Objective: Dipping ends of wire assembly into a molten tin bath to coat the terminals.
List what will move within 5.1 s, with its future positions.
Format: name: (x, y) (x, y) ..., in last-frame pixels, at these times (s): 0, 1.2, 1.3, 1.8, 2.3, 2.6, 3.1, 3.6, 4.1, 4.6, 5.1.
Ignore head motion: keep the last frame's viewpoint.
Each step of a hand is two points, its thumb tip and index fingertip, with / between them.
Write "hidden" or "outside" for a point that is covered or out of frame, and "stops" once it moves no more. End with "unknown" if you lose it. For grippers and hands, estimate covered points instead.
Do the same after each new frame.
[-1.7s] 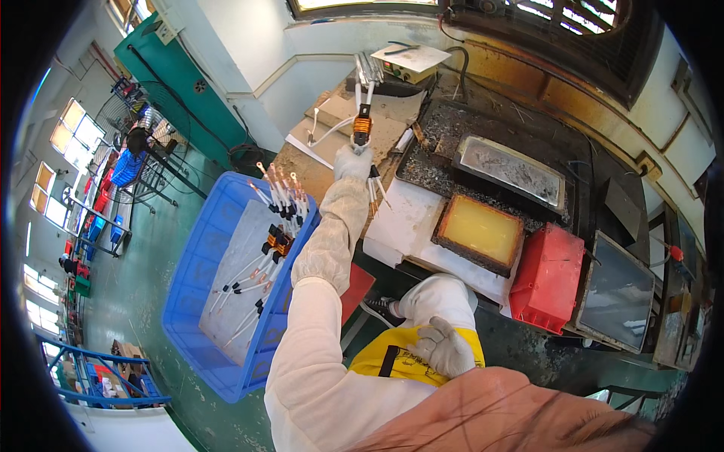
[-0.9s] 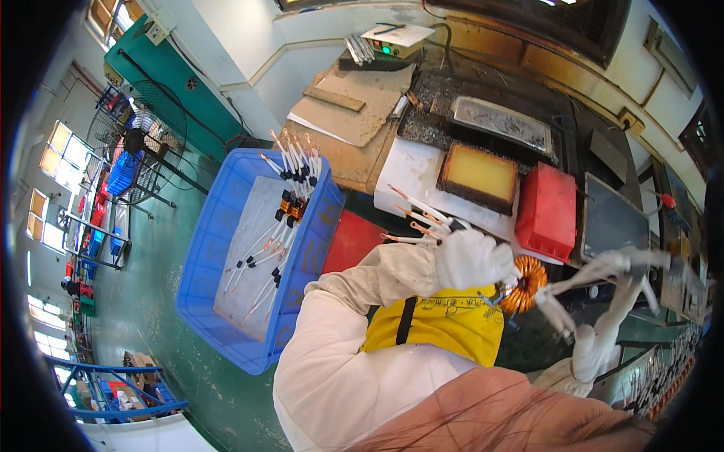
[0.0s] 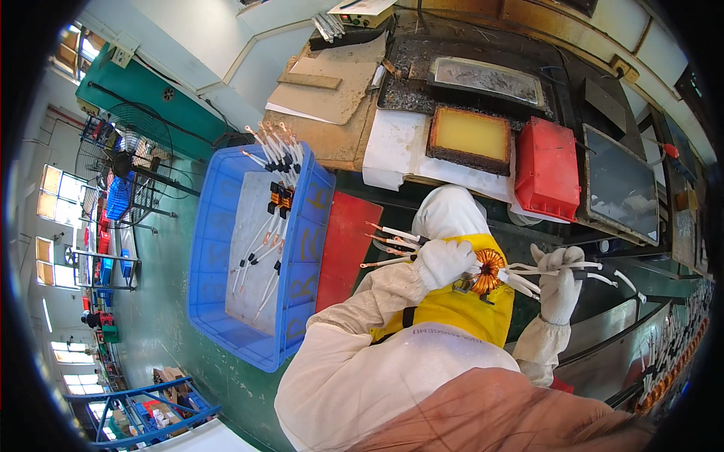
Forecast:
copper coil with white wire leads: (488, 271) (486, 272) (488, 272) (504, 272) (514, 260) (492, 262) (488, 261) (492, 255) stops
left hand: (463, 266)/(465, 259) (461, 267)/(462, 260) (464, 266)/(466, 259) (482, 267)/(484, 262) (474, 299)/(488, 294) (448, 291)/(450, 282) (424, 243)/(430, 231) (426, 236)/(429, 227) (421, 240)/(425, 219) (377, 225)/(388, 213) (442, 222)/(447, 208)
right hand: (567, 276)/(568, 257) (570, 294)/(550, 296) (569, 304)/(554, 317) (521, 283)/(527, 251) (509, 274)/(516, 245) (492, 272)/(499, 245) (488, 271)/(495, 246) (491, 267)/(499, 240) stops

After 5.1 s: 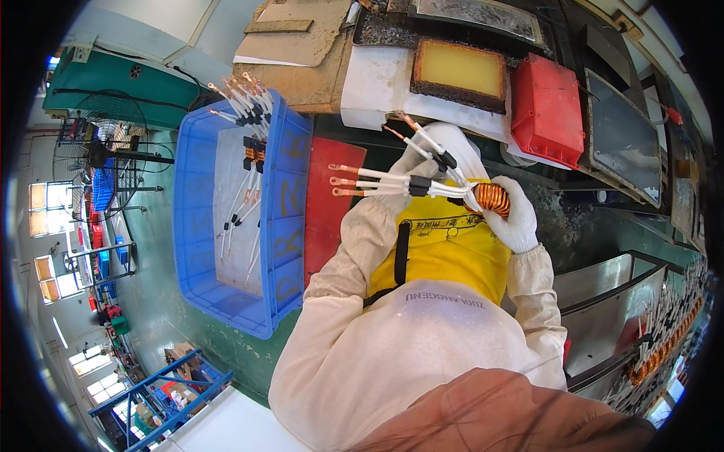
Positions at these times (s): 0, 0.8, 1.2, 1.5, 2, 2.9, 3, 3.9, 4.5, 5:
left hand: (431, 163)/(435, 148) (407, 150)/(421, 144) (412, 146)/(429, 143) (416, 145)/(428, 151) (411, 154)/(421, 149) (390, 150)/(400, 141) (382, 147)/(395, 136) (378, 133)/(388, 128) (375, 138)/(391, 136) (431, 196)/(435, 184)

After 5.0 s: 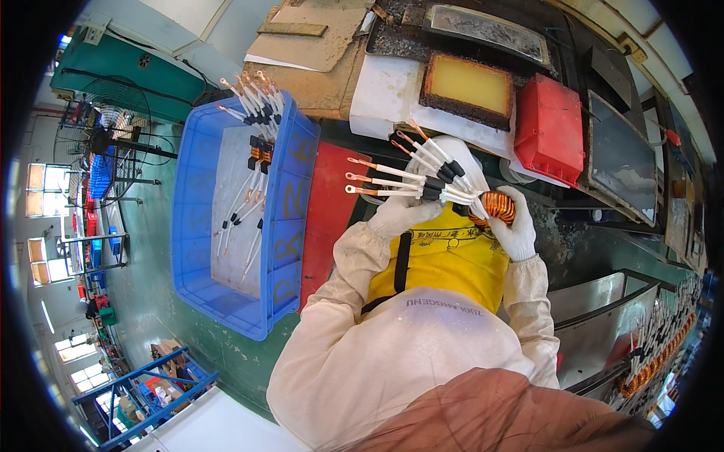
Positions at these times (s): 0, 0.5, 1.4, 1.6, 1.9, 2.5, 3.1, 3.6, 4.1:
copper coil with white wire leads: (497, 207) (494, 209) (502, 208) (506, 211) (514, 212) (505, 180) (555, 146) (556, 139) (550, 138)
left hand: (434, 207)/(439, 196) (410, 166)/(429, 167) (420, 189)/(430, 172) (464, 222)/(473, 203) (482, 227)/(483, 217) (488, 176)/(515, 169) (533, 138)/(562, 152) (534, 131)/(561, 146) (530, 130)/(554, 145)
right hand: (494, 218)/(503, 190) (490, 221)/(500, 194) (498, 222)/(510, 191) (500, 226)/(516, 192) (512, 229)/(528, 199) (581, 309)/(573, 245) (631, 320)/(614, 307) (639, 311)/(624, 292) (641, 297)/(625, 281)

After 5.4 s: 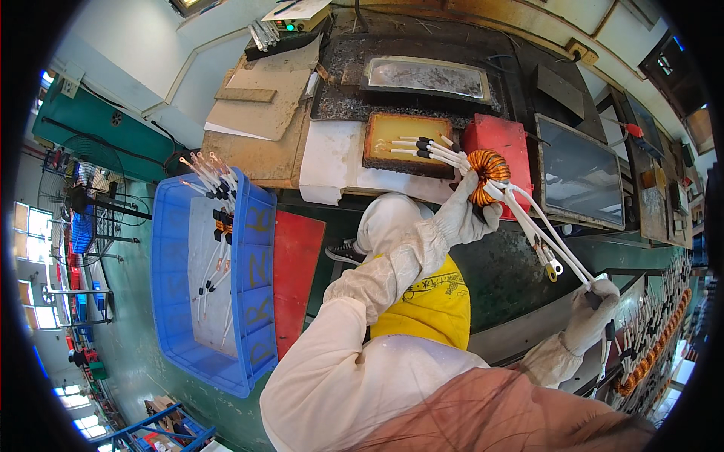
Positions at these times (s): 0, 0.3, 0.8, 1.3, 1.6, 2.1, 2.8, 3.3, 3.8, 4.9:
copper coil with white wire leads: (486, 175) (494, 179) (531, 138) (524, 132) (525, 132) (521, 128) (518, 127) (518, 125) (517, 124) (507, 117)
left hand: (468, 169)/(496, 182) (473, 173)/(500, 184) (515, 130)/(527, 135) (513, 122)/(523, 126) (510, 120)/(522, 122) (506, 116)/(517, 118) (503, 113)/(515, 115) (501, 110)/(514, 111) (497, 108)/(514, 112) (482, 105)/(507, 111)
right hand: (617, 298)/(598, 288) (623, 306)/(605, 295) (608, 268)/(595, 258) (590, 251)/(575, 242) (589, 251)/(575, 242) (589, 249)/(575, 238) (590, 246)/(576, 236) (590, 243)/(576, 235) (591, 239)/(576, 233) (607, 227)/(585, 215)

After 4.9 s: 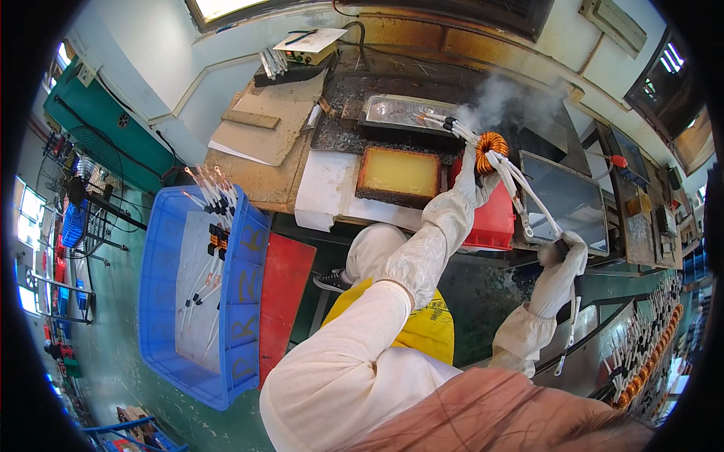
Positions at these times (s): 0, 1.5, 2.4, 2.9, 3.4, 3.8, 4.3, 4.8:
copper coil with white wire leads: (490, 151) (486, 149) (485, 149) (489, 152) (506, 165) (513, 178) (518, 186) (515, 188)
left hand: (468, 142)/(492, 148) (460, 144)/(487, 148) (457, 145)/(488, 150) (463, 145)/(494, 152) (483, 152)/(504, 162) (504, 171)/(511, 174) (510, 181)/(513, 181) (507, 182)/(510, 183)
right hand: (584, 244)/(563, 236) (584, 231)/(562, 225) (578, 228)/(557, 226) (583, 243)/(562, 239) (588, 280)/(573, 271) (541, 298)/(513, 279) (540, 292)/(520, 282) (518, 184)/(519, 178)

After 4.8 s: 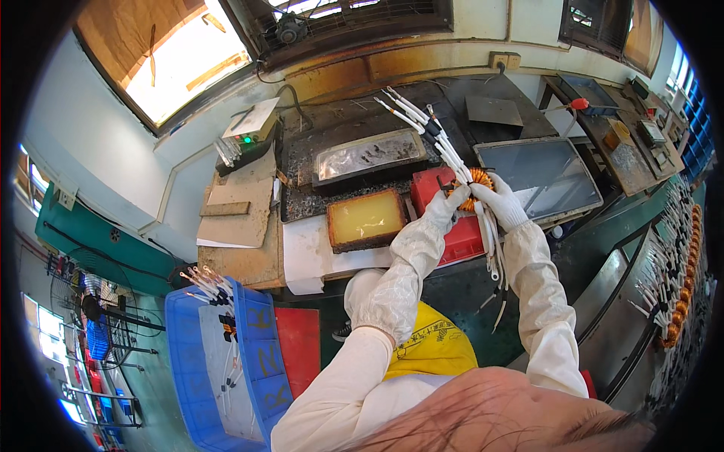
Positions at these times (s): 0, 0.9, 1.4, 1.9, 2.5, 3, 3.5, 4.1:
copper coil with white wire leads: (474, 189) (475, 186) (470, 191) (487, 206) (487, 205) (487, 204) (493, 204) (484, 207)
left hand: (464, 186)/(470, 185) (464, 232)/(457, 215) (461, 240)/(462, 227) (464, 242)/(462, 226) (464, 247)/(462, 226) (468, 249)/(464, 225) (474, 253)/(466, 226) (464, 251)/(461, 227)
right hand: (473, 185)/(475, 176) (470, 189)/(488, 175) (466, 198)/(483, 178) (477, 209)/(500, 196) (476, 207)/(497, 194) (479, 208)/(498, 195) (482, 208)/(502, 195) (473, 210)/(497, 197)

